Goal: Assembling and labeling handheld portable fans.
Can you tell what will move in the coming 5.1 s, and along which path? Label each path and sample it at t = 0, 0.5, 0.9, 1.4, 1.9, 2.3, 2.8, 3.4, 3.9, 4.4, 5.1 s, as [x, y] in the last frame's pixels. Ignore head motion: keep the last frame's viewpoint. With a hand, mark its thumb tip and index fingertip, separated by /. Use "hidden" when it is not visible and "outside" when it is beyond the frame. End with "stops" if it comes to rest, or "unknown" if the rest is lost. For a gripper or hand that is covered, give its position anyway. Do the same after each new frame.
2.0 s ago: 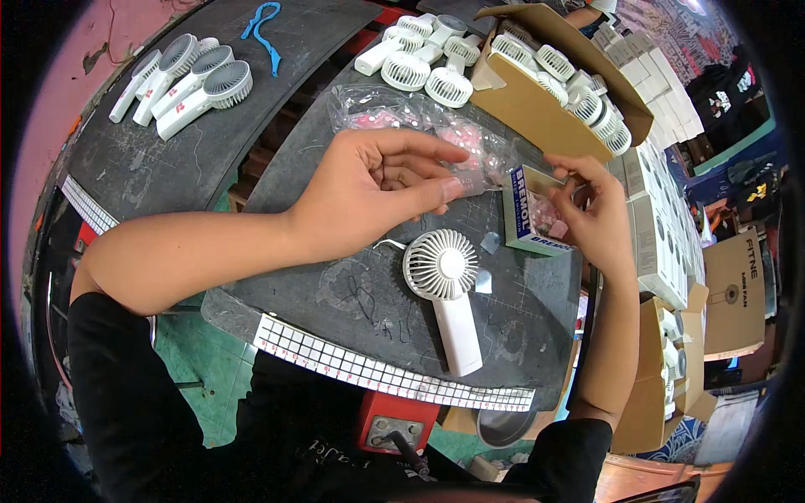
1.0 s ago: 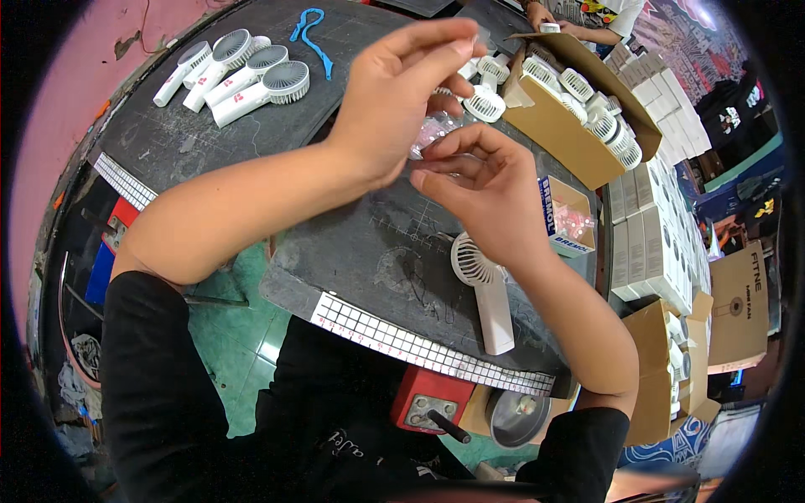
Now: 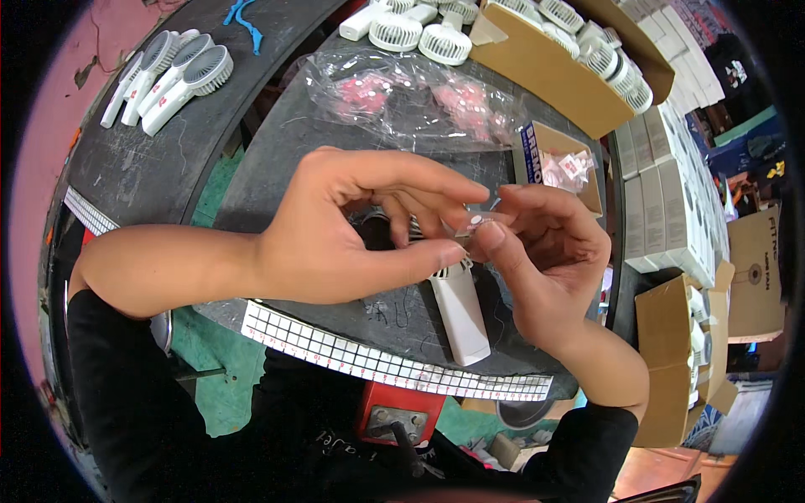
left hand: [441, 246]/[464, 211] [416, 244]/[450, 203] [423, 233]/[444, 213] [435, 252]/[454, 196] [430, 248]/[443, 191] [439, 234]/[444, 226] [440, 241]/[451, 229] [437, 241]/[453, 234] [439, 242]/[454, 233] [435, 239]/[447, 235] [441, 243]/[453, 234]
right hand: [479, 236]/[494, 195] [474, 265]/[484, 256] [477, 246]/[500, 213] [466, 249]/[481, 195] [472, 243]/[489, 199] [475, 240]/[490, 204] [484, 231]/[498, 215] [479, 240]/[491, 206] [477, 243]/[492, 213] stops

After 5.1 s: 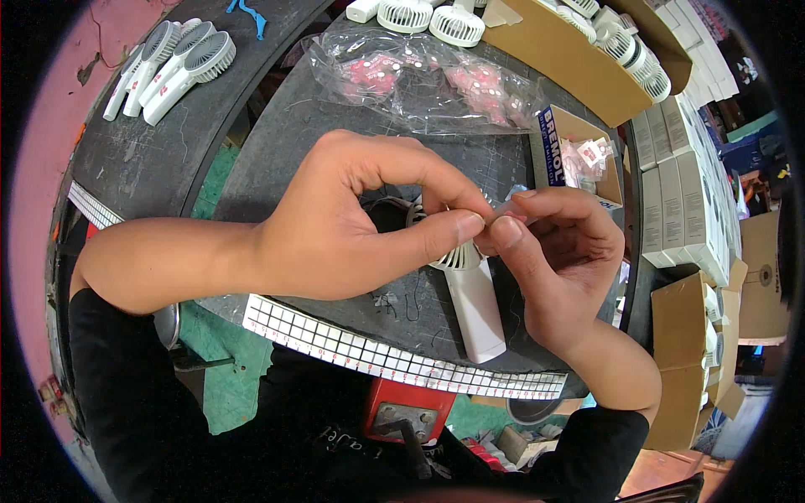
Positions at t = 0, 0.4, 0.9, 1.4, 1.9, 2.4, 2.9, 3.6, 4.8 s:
clear sticker with red logo: [504, 211] [506, 211] [503, 213] [497, 222] [492, 228] [474, 230] [481, 229] [487, 222] [492, 212]
left hand: [457, 231]/[470, 221] [457, 231]/[474, 222] [459, 232]/[465, 223] [461, 233]/[464, 224] [460, 238]/[465, 229] [450, 240]/[453, 230] [452, 238]/[451, 230] [457, 242]/[459, 232] [453, 245]/[458, 233]
right hand: [492, 233]/[510, 202] [496, 233]/[513, 202] [496, 233]/[520, 197] [478, 251]/[498, 209] [476, 243]/[492, 213] [474, 246]/[480, 215] [475, 244]/[482, 218] [487, 232]/[494, 222] [502, 226]/[509, 217]

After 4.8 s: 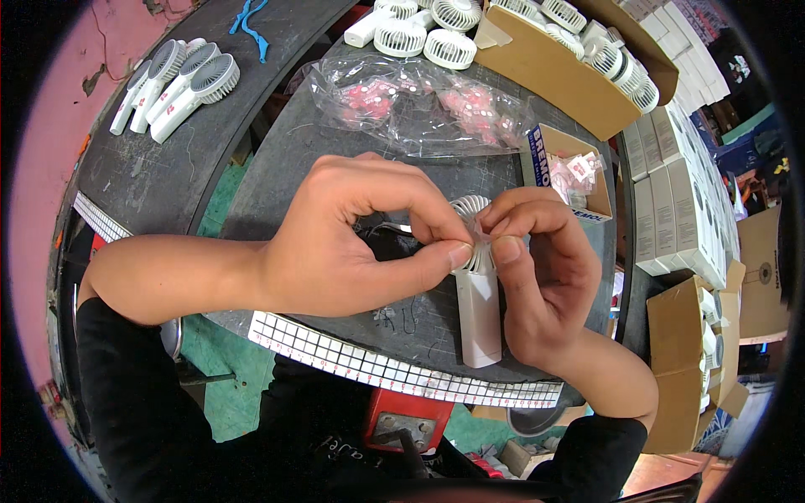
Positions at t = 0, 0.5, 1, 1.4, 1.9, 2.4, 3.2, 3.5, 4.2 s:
white handheld fan: [475, 282] [475, 282] [475, 282] [475, 282] [475, 282] [475, 282] [489, 253] [466, 218] [458, 218]
clear sticker with red logo: [482, 230] [538, 183] [518, 204] [494, 216] [489, 229] [482, 237] [586, 175] [534, 209] [491, 207]
left hand: [446, 261]/[450, 250] [398, 193]/[384, 191] [406, 234]/[428, 224] [447, 261]/[487, 231] [450, 272]/[468, 241] [447, 270]/[474, 231] [453, 263]/[518, 175] [440, 256]/[512, 146] [461, 167]/[508, 140]
right hand: [492, 242]/[497, 234] [556, 191]/[544, 186] [519, 220]/[533, 212] [487, 250]/[498, 233] [501, 235]/[518, 194] [493, 245]/[507, 232] [593, 191]/[591, 174] [550, 216]/[550, 205] [511, 222]/[508, 207]

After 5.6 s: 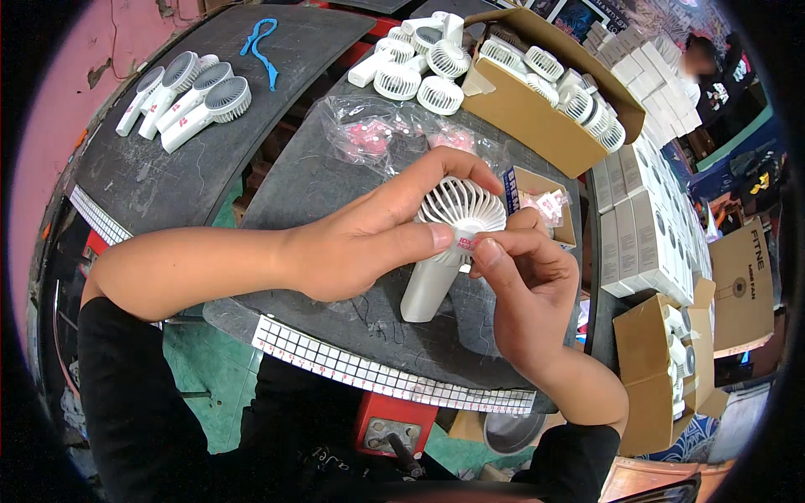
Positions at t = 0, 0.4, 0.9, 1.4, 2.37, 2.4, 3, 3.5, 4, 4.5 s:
white handheld fan: [448, 241] [447, 241] [449, 240] [451, 240] [451, 244] [452, 244] [450, 247] [453, 242] [463, 276] [448, 239]
clear sticker with red logo: [465, 243] [462, 244] [462, 245] [464, 242] [468, 241] [469, 242] [462, 242] [461, 223] [457, 218] [452, 214]
left hand: [450, 240]/[483, 182] [450, 259]/[486, 185] [448, 265]/[488, 189] [460, 254]/[489, 189] [456, 253]/[481, 188] [457, 253]/[481, 188] [440, 253]/[483, 184] [446, 212]/[478, 175] [466, 295]/[490, 199] [436, 240]/[461, 166]
right hand: [471, 256]/[474, 243] [471, 256]/[473, 244] [469, 259]/[471, 247] [470, 260]/[474, 246] [466, 259]/[493, 209] [468, 259]/[498, 206] [465, 254]/[490, 206] [473, 222]/[486, 187] [464, 241]/[479, 211] [427, 278]/[475, 192]

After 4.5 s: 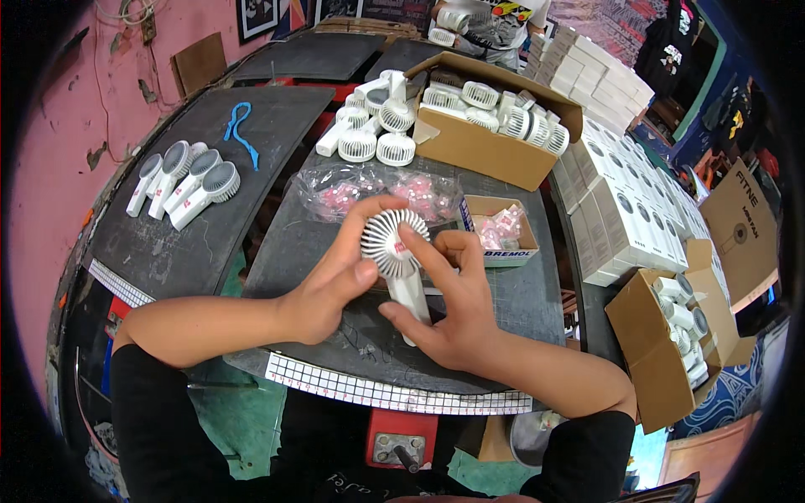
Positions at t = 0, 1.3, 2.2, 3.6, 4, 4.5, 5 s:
white handheld fan: [400, 267] [354, 234] [371, 273] [377, 284] [439, 249] [411, 290] [375, 308]
left hand: [379, 266]/[405, 207] [318, 239]/[331, 182] [355, 297]/[365, 250] [371, 319]/[386, 259] [339, 331]/[368, 196] [370, 354]/[381, 200] [347, 358]/[357, 239]
right hand: [398, 304]/[417, 226] [375, 289]/[386, 243] [398, 305]/[402, 254] [393, 311]/[398, 261] [469, 254]/[407, 288] [443, 289]/[390, 330] [413, 310]/[377, 351]

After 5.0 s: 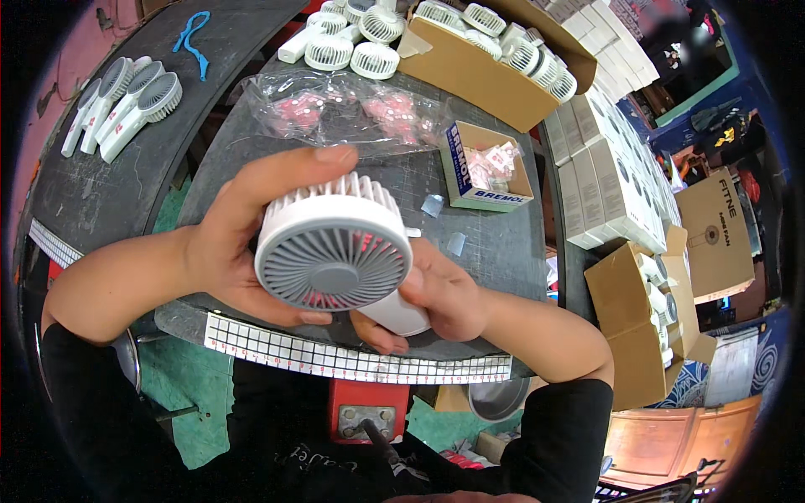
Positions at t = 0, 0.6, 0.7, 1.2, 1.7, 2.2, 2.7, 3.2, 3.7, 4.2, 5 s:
white handheld fan: [345, 255] [466, 256] [482, 266] [369, 247] [353, 223] [350, 221] [268, 134] [342, 280] [374, 280] stops
metal tweezers: [414, 233] [414, 233] [414, 233] [414, 233] [414, 233] [414, 233] [414, 233] [386, 154] [475, 159] [463, 227] [446, 249]
left hand: [305, 318]/[326, 158] [313, 345]/[343, 123] [312, 337]/[339, 113] [280, 351]/[326, 106] [290, 307]/[311, 145] [313, 295]/[334, 129] [219, 138]/[267, 22] [313, 327]/[350, 204] [347, 303]/[364, 219] [333, 106]/[337, 87] [303, 117]/[322, 110]
right hand: [400, 262]/[345, 313] [477, 246]/[364, 245] [461, 239]/[372, 259] [416, 267]/[344, 279] [402, 245]/[331, 255] [402, 235]/[339, 264] [473, 163]/[428, 152] [432, 182]/[436, 172] [477, 173]/[464, 161] [423, 258]/[443, 232] [399, 273]/[422, 241]

